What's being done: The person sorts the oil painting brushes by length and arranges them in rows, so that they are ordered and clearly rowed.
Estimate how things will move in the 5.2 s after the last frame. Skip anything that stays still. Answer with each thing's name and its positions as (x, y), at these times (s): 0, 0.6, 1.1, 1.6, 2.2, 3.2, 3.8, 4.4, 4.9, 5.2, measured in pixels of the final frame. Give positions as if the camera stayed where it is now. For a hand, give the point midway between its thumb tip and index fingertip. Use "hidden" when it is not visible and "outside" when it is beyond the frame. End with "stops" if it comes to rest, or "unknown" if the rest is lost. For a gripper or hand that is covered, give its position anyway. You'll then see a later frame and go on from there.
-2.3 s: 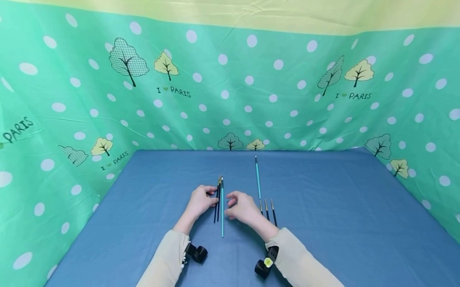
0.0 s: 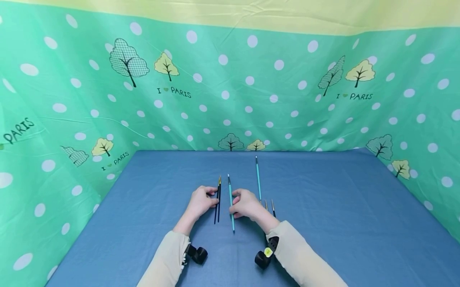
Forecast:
teal-handled paintbrush: (231, 204) (245, 195) (256, 186) (264, 180) stops
right hand: (228, 203) (242, 195) (254, 187) (262, 181) (263, 179) (263, 180) (257, 178) (231, 188) (216, 200) (217, 201)

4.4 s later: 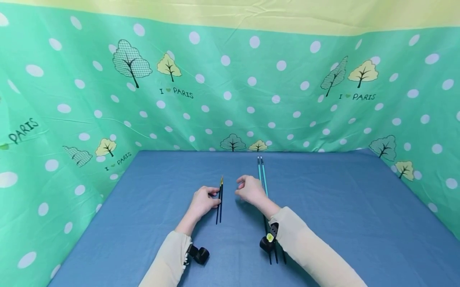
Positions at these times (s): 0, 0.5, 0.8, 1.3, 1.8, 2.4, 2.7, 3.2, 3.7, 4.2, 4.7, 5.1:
black-handled paintbrush: (221, 200) (221, 200) (222, 199) (226, 198) (226, 198) (226, 198) (232, 198) (246, 197) (264, 197) (281, 209) (287, 222) (289, 229)
right hand: (233, 188) (217, 201) (219, 202) (222, 200) (222, 199) (222, 200) (228, 199) (245, 199) (264, 201) (281, 214) (287, 227) (289, 232)

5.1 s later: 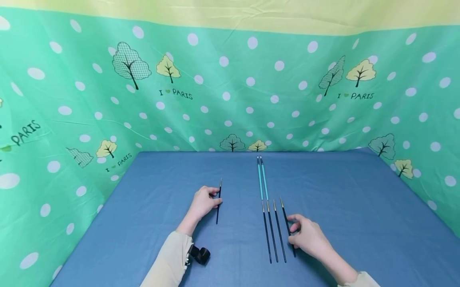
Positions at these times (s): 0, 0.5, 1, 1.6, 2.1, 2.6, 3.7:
black-handled paintbrush: (218, 203) (218, 203) (219, 202) (218, 202) (219, 203) (232, 212) (254, 228)
left hand: (217, 196) (218, 196) (219, 196) (217, 195) (218, 198) (230, 205) (253, 222)

